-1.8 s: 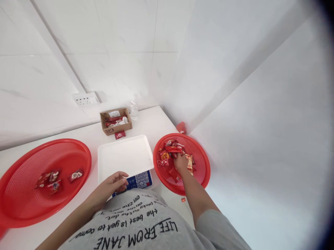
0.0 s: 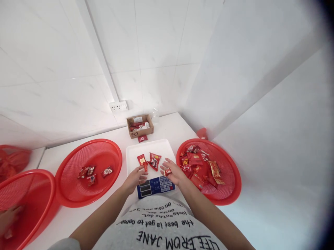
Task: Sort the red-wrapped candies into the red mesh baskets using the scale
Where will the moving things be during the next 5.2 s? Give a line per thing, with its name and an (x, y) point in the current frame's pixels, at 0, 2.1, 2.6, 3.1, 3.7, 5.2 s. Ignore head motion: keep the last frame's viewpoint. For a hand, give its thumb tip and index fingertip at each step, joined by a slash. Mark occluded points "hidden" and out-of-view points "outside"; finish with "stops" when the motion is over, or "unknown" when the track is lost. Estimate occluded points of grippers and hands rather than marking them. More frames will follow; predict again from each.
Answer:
small red and white candy: hidden hidden (142, 167) (142, 167) (141, 169) (142, 178)
left hand: (146, 169)/(145, 167) (149, 178)/(148, 170) (146, 179)/(146, 171) (149, 180)/(149, 172) (153, 182)/(153, 175) (144, 165)/(145, 172)
right hand: (163, 161)/(165, 157) (190, 159)/(193, 150) (189, 162)/(192, 154) (192, 164)/(193, 157) unknown

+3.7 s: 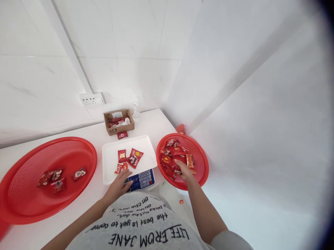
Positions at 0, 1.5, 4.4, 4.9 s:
small red packet with white label: hidden (124, 168) (114, 156) (114, 156)
small red and white candy: (118, 169) (120, 178) (120, 167) (119, 167)
left hand: (131, 181)/(132, 173) (121, 165)/(122, 172) (129, 168)/(127, 172) (126, 171)/(125, 175)

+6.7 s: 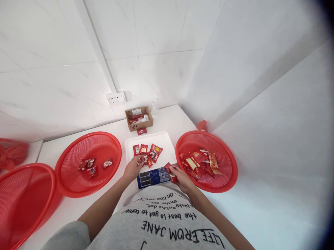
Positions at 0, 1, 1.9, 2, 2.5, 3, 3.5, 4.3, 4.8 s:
large red candy packet with yellow logo: (154, 153) (154, 153) (154, 153) (154, 153) (154, 153) (144, 149) (148, 153) stops
small red packet with pale yellow picture: (144, 149) (144, 149) (144, 149) (144, 149) (144, 149) (137, 143) (142, 145) stops
small red and white candy: (145, 159) (141, 161) (156, 168) (156, 167) hidden hidden hidden hidden hidden
red mesh basket: (21, 205) (21, 205) (21, 205) (21, 205) (21, 205) (21, 205) (21, 205) (21, 205) (30, 163)
bunch of dark red candy packets: (172, 173) (167, 177) (166, 176) (167, 176) (178, 174) (181, 170) stops
left hand: (142, 162)/(144, 157) (161, 176)/(162, 169) (163, 169)/(162, 170) (161, 167)/(161, 168) (156, 160)/(156, 150) (148, 155)/(143, 145) (148, 156)/(147, 146) (99, 145)/(91, 140) (68, 158)/(60, 150)
right hand: (169, 166)/(168, 168) (165, 171)/(164, 170) (165, 170)/(164, 167) (166, 169)/(166, 168) (178, 167)/(179, 166) (181, 164)/(182, 162) (185, 163)/(186, 163) stops

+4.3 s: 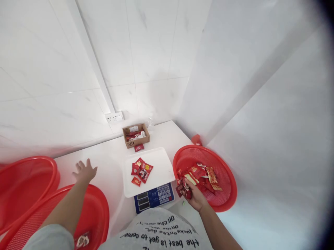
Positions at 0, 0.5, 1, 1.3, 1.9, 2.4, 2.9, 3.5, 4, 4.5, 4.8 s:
large red candy packet with yellow logo: (145, 171) (145, 171) (145, 171) (145, 171) (147, 170) (145, 164) (107, 150) (104, 163) stops
small red packet with pale yellow picture: (139, 163) (139, 163) (139, 163) (139, 163) (140, 163) hidden hidden (83, 166) stops
small orange-red candy: (136, 181) (136, 181) (136, 181) (136, 181) (136, 181) (136, 181) (136, 181) hidden hidden hidden (114, 158)
small red packet with white label: (135, 169) (135, 169) (135, 169) (135, 169) (135, 169) (135, 169) (135, 169) (143, 166) (131, 165) (117, 164) (109, 163)
red mesh basket: (22, 187) (24, 188) (73, 166) (93, 158) stops
bunch of dark red candy packets: (184, 188) (183, 188) (183, 188) (183, 189) (182, 189) (183, 190) (184, 191) (183, 189) (183, 190) (182, 190) (164, 185)
left hand: (95, 165)/(87, 160) (61, 181)/(54, 172) unknown
right hand: (183, 179)/(183, 180) (183, 178)/(183, 180) (182, 179)/(183, 181) (182, 179)/(183, 181) (182, 179)/(182, 181) (183, 179)/(183, 181) (183, 180)/(184, 182) (182, 179)/(183, 181) (183, 179)/(183, 181) (181, 180)/(182, 181) (164, 176)/(162, 176)

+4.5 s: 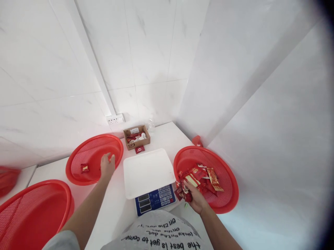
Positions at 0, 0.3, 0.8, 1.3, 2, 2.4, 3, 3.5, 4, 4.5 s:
small red packet with white label: (119, 165) (111, 164) stops
small red and white candy: hidden hidden hidden (138, 173) (133, 169) stops
bunch of dark red candy packets: (183, 192) (165, 187) (153, 187) (152, 186) (159, 181) (160, 176) (161, 178) (160, 175) (160, 178) (147, 170)
right hand: (182, 181)/(183, 182) (165, 177)/(163, 177) (149, 179)/(146, 177) (149, 177)/(149, 170) (158, 179)/(159, 169) (159, 174)/(161, 163) (160, 174)/(162, 164) (160, 172)/(161, 162) (158, 170)/(160, 162) (158, 171)/(157, 166)

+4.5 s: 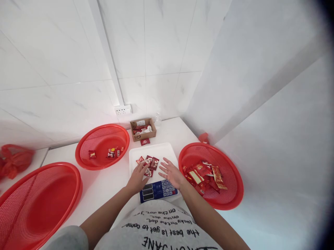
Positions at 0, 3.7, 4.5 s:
red candy with white dots: hidden (200, 165) (162, 188)
left hand: (148, 177)/(149, 165) (153, 184)/(154, 178) (165, 190)/(164, 194)
right hand: (164, 163)/(163, 158) (195, 168)/(196, 165) (163, 184)/(167, 191)

